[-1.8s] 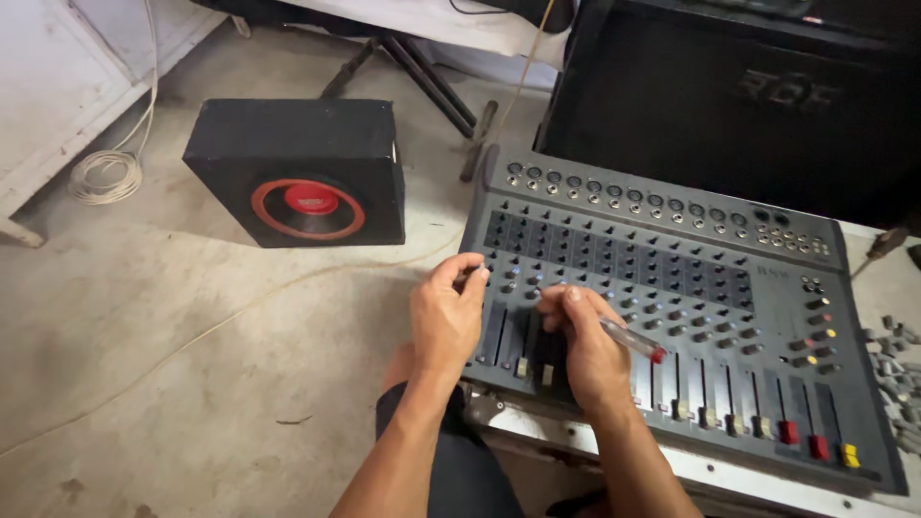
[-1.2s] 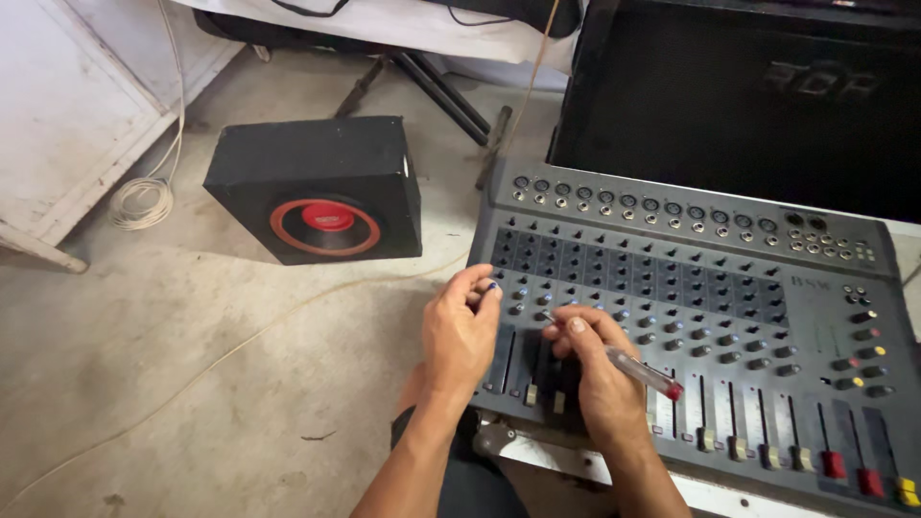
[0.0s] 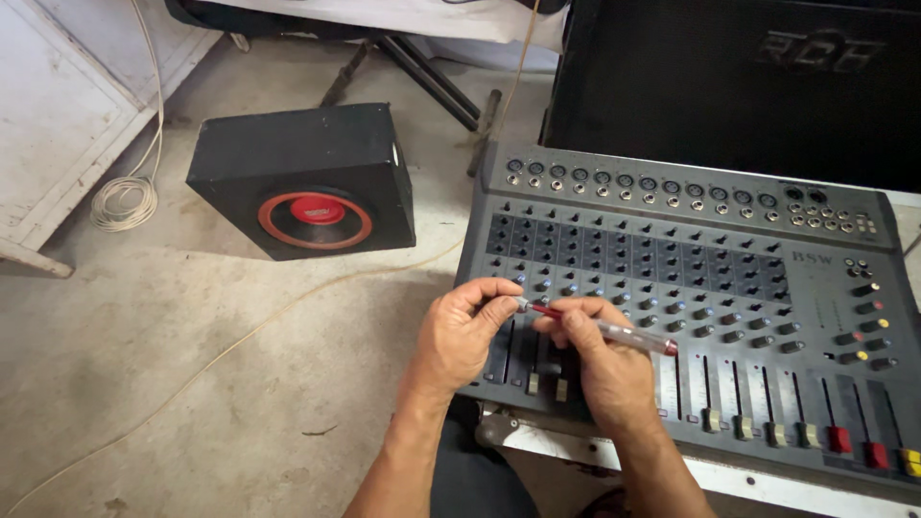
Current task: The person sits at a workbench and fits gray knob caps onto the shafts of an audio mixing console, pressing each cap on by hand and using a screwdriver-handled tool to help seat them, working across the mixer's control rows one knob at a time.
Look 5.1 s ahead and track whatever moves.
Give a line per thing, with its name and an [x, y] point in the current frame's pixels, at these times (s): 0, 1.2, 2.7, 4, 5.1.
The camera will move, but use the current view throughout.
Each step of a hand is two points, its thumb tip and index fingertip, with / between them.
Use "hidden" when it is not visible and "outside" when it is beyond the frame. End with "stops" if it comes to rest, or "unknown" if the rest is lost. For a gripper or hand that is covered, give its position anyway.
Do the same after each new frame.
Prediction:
clear-handled red tester screwdriver: [612, 331] [610, 336] [615, 336] [608, 341] [605, 349]
gray knob cap with blue top: [520, 302] [524, 301] [508, 291] [497, 297] [521, 309]
left hand: [513, 302]/[519, 295] [517, 300]/[525, 290] [497, 289]/[508, 282] [483, 295]/[499, 289] [515, 309]/[522, 302]
right hand: [570, 314]/[555, 309] [564, 323]/[555, 310] [589, 328]/[580, 310] [584, 336]/[575, 317] [571, 342]/[563, 328]

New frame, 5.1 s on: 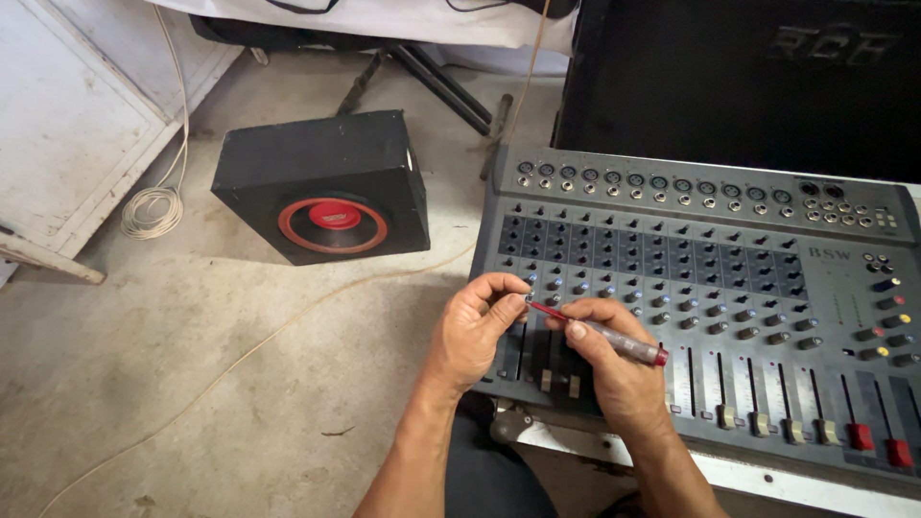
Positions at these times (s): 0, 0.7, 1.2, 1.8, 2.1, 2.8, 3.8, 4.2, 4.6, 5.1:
clear-handled red tester screwdriver: [607, 335] [628, 327] [624, 332] [620, 332] [620, 328] [628, 324] [621, 315] stops
gray knob cap with blue top: [525, 298] [516, 295] [526, 301] [528, 300] [529, 295] [502, 268] [528, 268] stops
left hand: [520, 298]/[527, 291] [514, 295]/[511, 284] [526, 308]/[523, 293] [529, 305]/[531, 291] [525, 296]/[534, 284] [493, 270]/[496, 256] [519, 268]/[522, 257] [527, 271]/[521, 257] [534, 266]/[520, 259] [523, 259]/[513, 260]
right hand: [574, 329]/[567, 316] [609, 315]/[592, 310] [603, 319]/[588, 311] [595, 319]/[584, 309] [595, 319]/[584, 307] [597, 304]/[589, 298] stops

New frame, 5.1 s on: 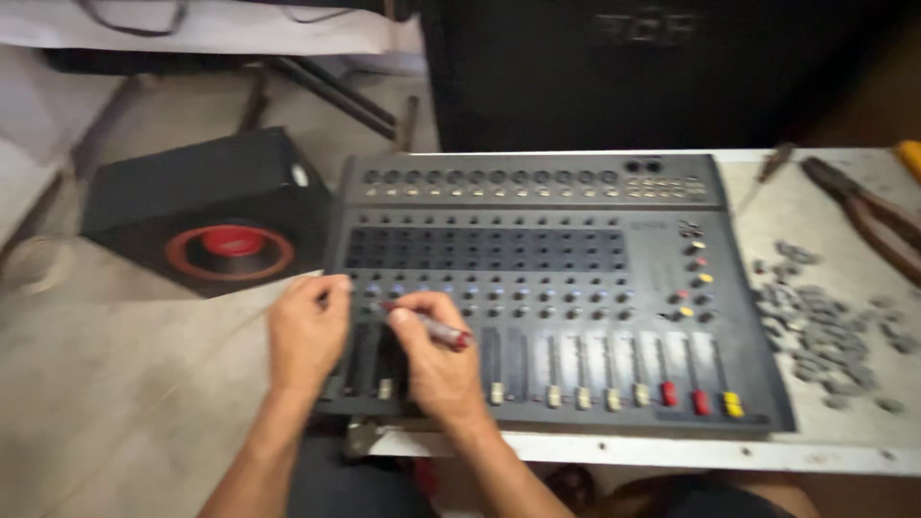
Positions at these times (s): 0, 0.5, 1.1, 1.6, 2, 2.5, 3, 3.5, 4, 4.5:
clear-handled red tester screwdriver: [430, 325] [427, 323] [430, 321] [439, 326] [514, 352] [542, 365] [529, 352] [535, 349] [528, 344] [522, 350]
left hand: [342, 282]/[339, 283] [342, 283]/[337, 284] [346, 283]/[340, 283] [349, 285]/[343, 288] [346, 286]/[342, 287] [350, 283]/[342, 289] [356, 284]/[346, 288] [504, 334]/[502, 302] [508, 346]/[503, 311] [505, 354]/[502, 324]
right hand: [398, 316]/[397, 311] [398, 313]/[399, 310] [401, 311]/[402, 309] [412, 317]/[411, 314] [479, 333]/[481, 323] [518, 336]/[529, 319] [510, 328]/[519, 307] [515, 328]/[524, 297] [511, 329]/[518, 297] [507, 347]/[508, 309]

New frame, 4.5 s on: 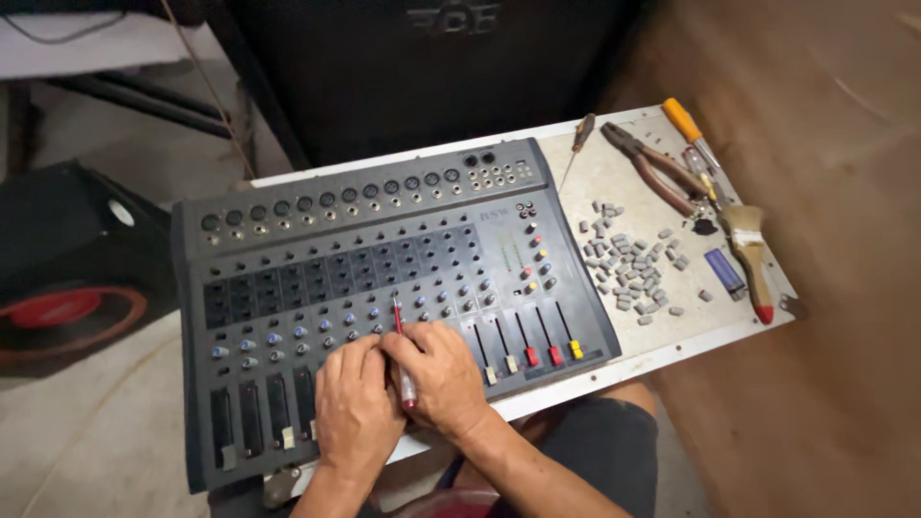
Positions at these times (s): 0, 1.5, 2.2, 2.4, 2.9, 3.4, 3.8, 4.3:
clear-handled red tester screwdriver: [404, 368] [638, 335] [626, 307] [604, 296] [603, 296] [662, 319] [647, 327] [590, 341]
gray knob cap with yellow top: hidden hidden hidden hidden hidden [620, 296] [595, 305] [568, 315]
left hand: [392, 371]/[384, 347] [596, 365]/[584, 306] [613, 362]/[593, 310] [614, 361]/[595, 314] [613, 360]/[595, 313] [599, 350]/[592, 316] [590, 317]/[584, 304] [561, 313]/[557, 313]
right hand: [391, 369]/[385, 338] [631, 318]/[639, 307] [618, 301]/[620, 283] [610, 292]/[600, 277] [608, 292]/[604, 278] [631, 309]/[647, 295] [610, 318]/[631, 305] [564, 331]/[585, 320]

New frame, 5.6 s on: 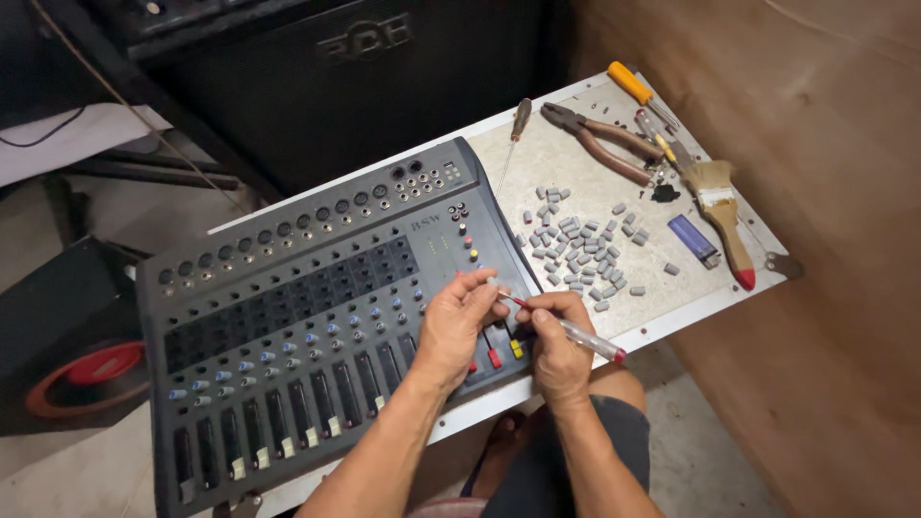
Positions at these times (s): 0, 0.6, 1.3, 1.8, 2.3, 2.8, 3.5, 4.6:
clear-handled red tester screwdriver: [573, 331] [554, 335] [551, 335] [559, 332] [559, 326] [579, 319] [559, 333] [578, 332]
left hand: [490, 289]/[495, 274] [484, 292]/[495, 283] [489, 292]/[495, 282] [494, 295]/[501, 282] [498, 292]/[503, 290] [495, 288]/[503, 306] [496, 292]/[507, 287] [493, 300]/[501, 290]
right hand: [540, 310]/[534, 303] [523, 319]/[523, 310] [519, 313]/[516, 306] [528, 307]/[522, 304] [527, 302]/[521, 302] [555, 296]/[537, 305] [528, 309]/[523, 310] [551, 308]/[542, 307]

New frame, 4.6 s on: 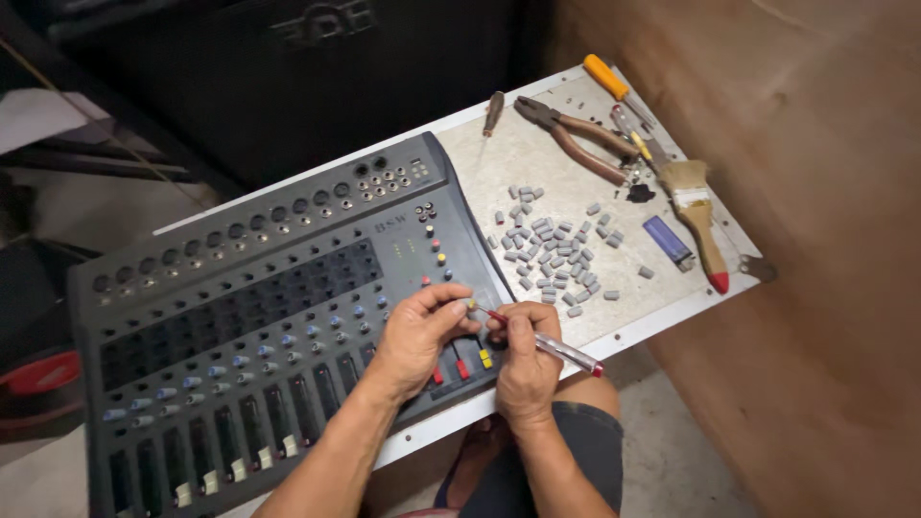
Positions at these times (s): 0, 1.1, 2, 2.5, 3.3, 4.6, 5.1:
clear-handled red tester screwdriver: [547, 342] [564, 339] [563, 329] [593, 325] [526, 362] [521, 343] [501, 338]
gray knob cap with yellow top: [471, 304] [477, 305] [484, 305] [478, 306] [468, 309] [442, 311] [449, 310]
left hand: [459, 307]/[468, 295] [463, 302]/[471, 294] [479, 293]/[487, 287] [479, 308]/[485, 298] [460, 309]/[465, 299] [430, 304]/[434, 298] [440, 314]/[439, 303]
right hand: [519, 317]/[510, 315] [530, 314]/[522, 317] [529, 316]/[528, 312] [557, 310]/[546, 318] [487, 334]/[486, 325] [490, 319]/[484, 320] [471, 321]/[467, 323]

